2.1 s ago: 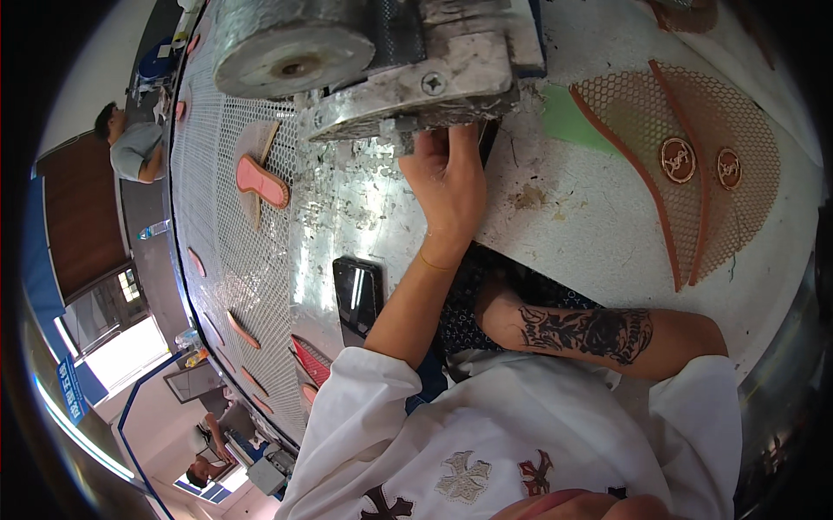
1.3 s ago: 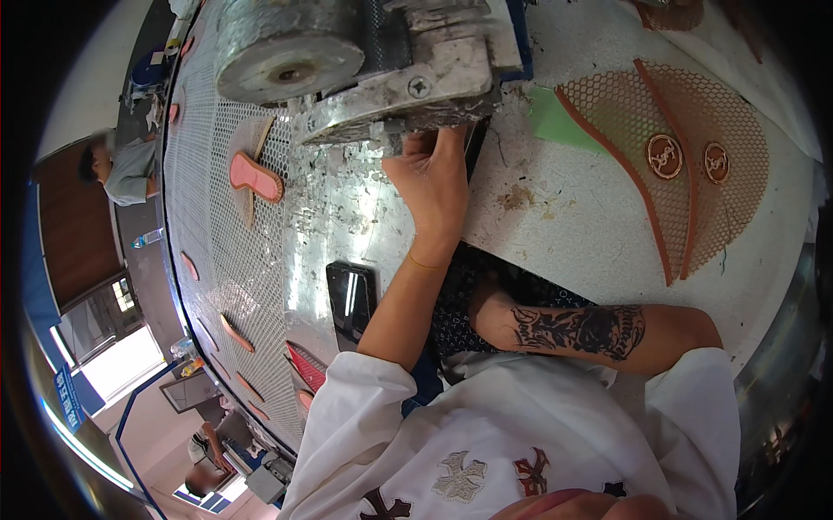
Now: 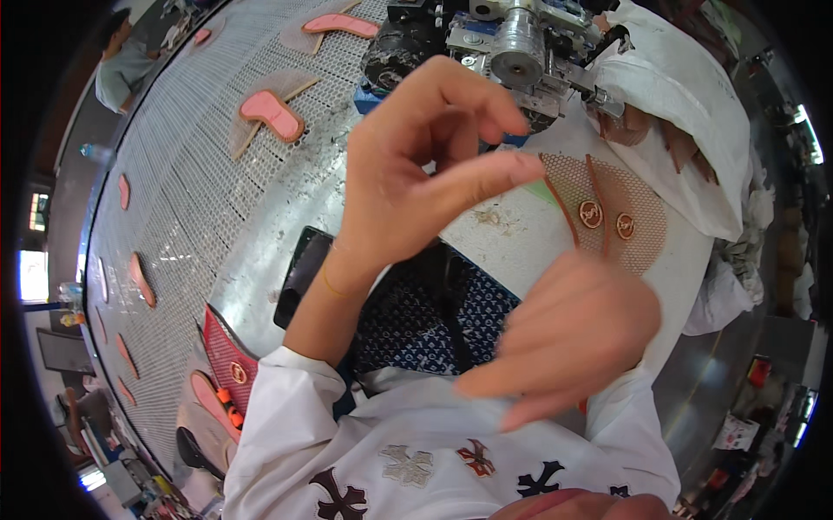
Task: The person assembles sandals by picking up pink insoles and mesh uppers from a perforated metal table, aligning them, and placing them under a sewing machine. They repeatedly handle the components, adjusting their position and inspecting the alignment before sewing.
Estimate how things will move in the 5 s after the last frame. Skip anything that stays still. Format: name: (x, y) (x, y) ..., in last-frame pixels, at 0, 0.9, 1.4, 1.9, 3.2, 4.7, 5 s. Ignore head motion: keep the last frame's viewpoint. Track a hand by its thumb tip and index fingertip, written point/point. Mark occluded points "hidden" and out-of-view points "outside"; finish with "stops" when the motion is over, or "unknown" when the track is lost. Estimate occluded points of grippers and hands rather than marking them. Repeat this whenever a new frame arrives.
left hand: (539, 194)/(509, 117) (543, 246)/(539, 113) (540, 226)/(534, 104) (523, 245)/(546, 149) (465, 205)/(472, 129) (437, 198)/(435, 187) (442, 199)/(435, 160)
right hand: (508, 411)/(483, 369) (559, 216)/(559, 200) (567, 182)/(560, 175) (529, 225)/(530, 212) (568, 199)/(560, 169) (615, 252)/(494, 149) (545, 342)/(483, 165)

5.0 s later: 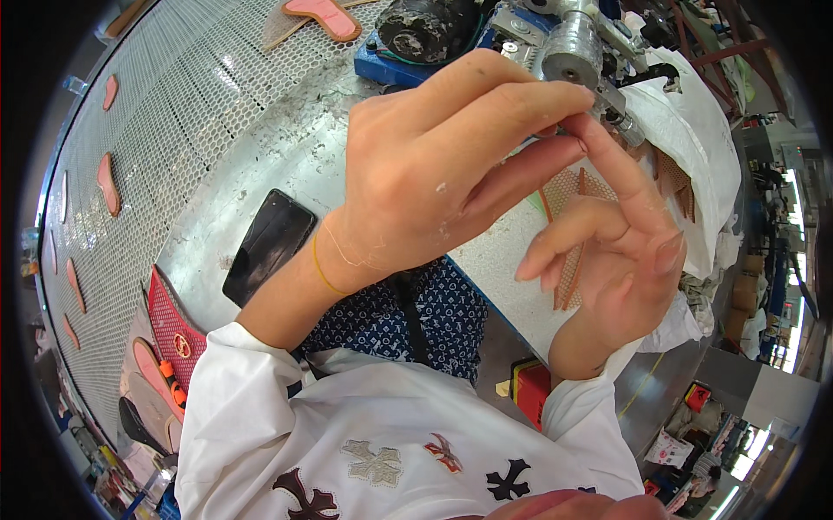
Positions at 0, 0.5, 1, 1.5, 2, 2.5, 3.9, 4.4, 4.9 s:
left hand: (541, 137)/(576, 92) (512, 129)/(554, 111) (504, 120)/(538, 99) (497, 131)/(510, 119) (447, 113)/(459, 107) (474, 130)/(488, 111) (428, 133)/(424, 130) (435, 146)/(437, 135) (407, 170)/(380, 167)
right hand: (700, 247)/(572, 122) (654, 282)/(562, 134) (662, 298)/(556, 128) (495, 325)/(539, 122) (549, 336)/(531, 126) (678, 335)/(531, 130) (584, 383)/(498, 146) (616, 395)/(493, 143) (471, 419)/(473, 151)

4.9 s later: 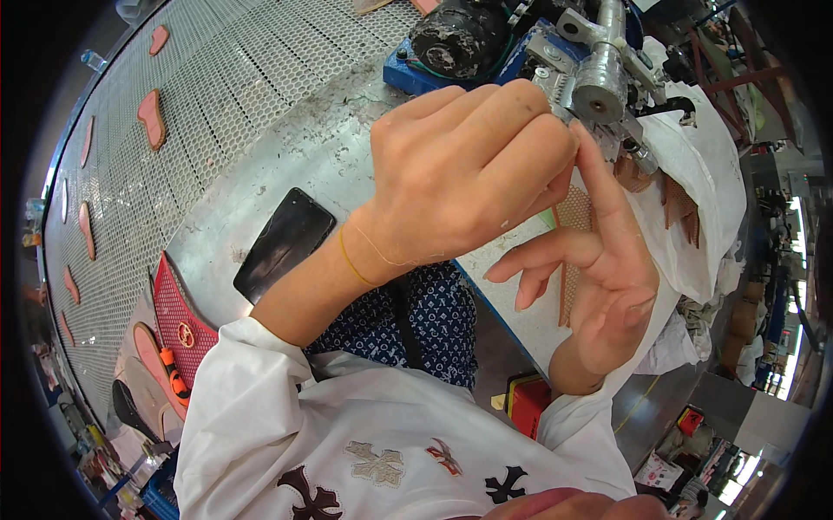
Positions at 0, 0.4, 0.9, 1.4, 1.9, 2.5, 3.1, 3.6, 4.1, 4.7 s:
brown mesh upper with gold emblem: (575, 283) (575, 283) (575, 283) (575, 283) (575, 283) (575, 283) (701, 274) (567, 297) (577, 276) (622, 314)
left hand: (541, 154)/(539, 144) (520, 118)/(540, 114) (534, 140)/(553, 135) (514, 162)/(512, 155) (487, 126)/(505, 126) (508, 149)/(492, 129) (521, 249)/(553, 245) (586, 234)/(588, 238) (568, 175)/(596, 197) (450, 93)/(458, 159)
right hand: (676, 303)/(579, 151) (685, 310)/(580, 151) (689, 328)/(583, 152) (622, 343)/(559, 154) (662, 336)/(558, 164) (618, 218)/(624, 206) (708, 262)/(714, 258) (618, 261)/(620, 190) (647, 245)/(649, 178) (661, 301)/(660, 260)

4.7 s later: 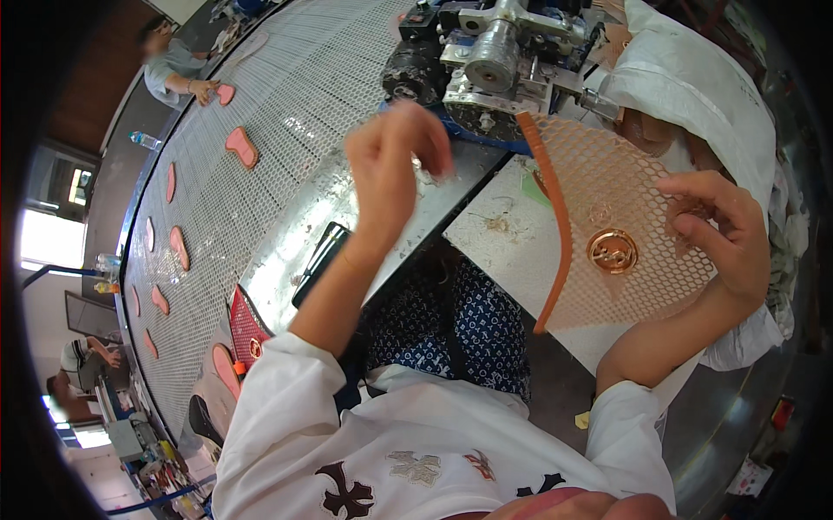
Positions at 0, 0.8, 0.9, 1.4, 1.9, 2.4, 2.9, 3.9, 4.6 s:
brown mesh upper with gold emblem: (614, 234) (599, 275) (600, 276) (575, 270) (606, 261) (506, 226) (461, 240) (275, 290) (389, 297)
left hand: (419, 100)/(449, 146) (383, 20)/(408, 16) (374, 23)/(389, 17) (506, 218)/(541, 214) (570, 162)/(603, 174) (462, 158)/(493, 160) (465, 252)/(511, 264) (377, 261)/(409, 229) (424, 290)/(374, 238)
right hand: (678, 229)/(661, 186) (656, 240)/(631, 199) (650, 238)/(625, 197) (635, 225)/(610, 180) (671, 203)/(647, 156) (574, 172)/(552, 143) (559, 170)/(539, 135) (479, 297)/(450, 238) (518, 327)/(493, 271)

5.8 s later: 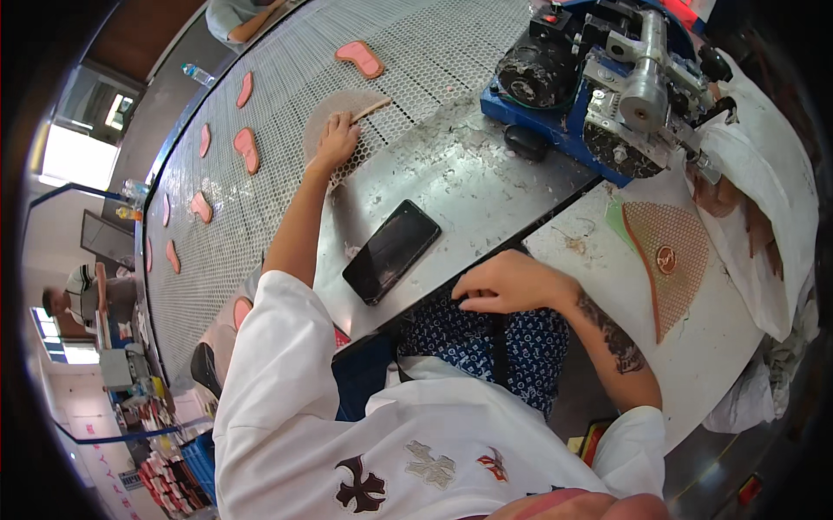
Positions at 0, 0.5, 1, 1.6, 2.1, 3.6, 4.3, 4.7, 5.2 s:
brown mesh upper with gold emblem: (338, 120) (394, 79) stops
brown mesh upper with gold emblem: (669, 257) (669, 257) (669, 257) (669, 257) (669, 257) (669, 257) (672, 255) (690, 295) (680, 268)
pink insole with brown rim: (361, 57) (386, 42) (389, 38) (334, 46) (372, 130) (415, 99) stops
left hand: (351, 132)/(342, 118) (382, 62)/(337, 54) (378, 57)/(337, 61) (328, 44)/(309, 56) (338, 150)/(330, 131) (368, 97)/(354, 77) (586, 278)/(593, 264) (652, 249)/(662, 265) (648, 166)/(676, 184)
right hand: (474, 311)/(466, 297) (483, 315)/(485, 307) (476, 308)/(476, 304) (486, 298)/(485, 295) (490, 302)/(490, 296) (565, 273)/(562, 251) (706, 245)/(714, 244) (752, 310)/(748, 304) (760, 296)/(740, 298)

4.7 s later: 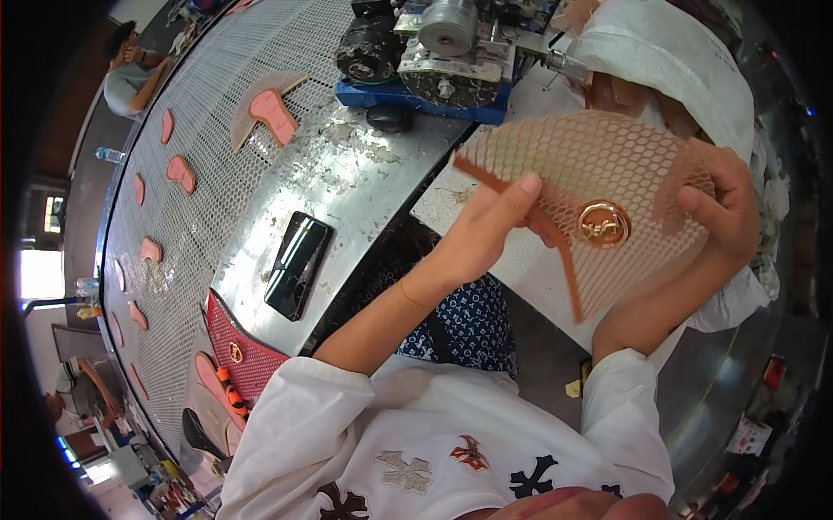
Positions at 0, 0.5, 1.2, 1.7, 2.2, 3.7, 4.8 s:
brown mesh upper with gold emblem: (604, 208) (578, 183) (448, 151) (408, 160) (205, 197) (214, 184) (214, 184)
pink insole with brown rim: (181, 173) (181, 173) (181, 173) (181, 173) (181, 173) (190, 146) (221, 212)
left hand: (528, 172)/(559, 186) (496, 90)/(540, 97) (415, 185)/(459, 200) (438, 194)/(504, 222) (213, 220)/(217, 199) (206, 147)/(181, 159) (220, 241)/(186, 222)
right hand: (681, 200)/(677, 196) (682, 181)/(662, 192) (521, 113)/(535, 139) (600, 88)/(591, 120) (528, 194)/(517, 178) (457, 233)/(454, 246) (553, 182)/(559, 164)

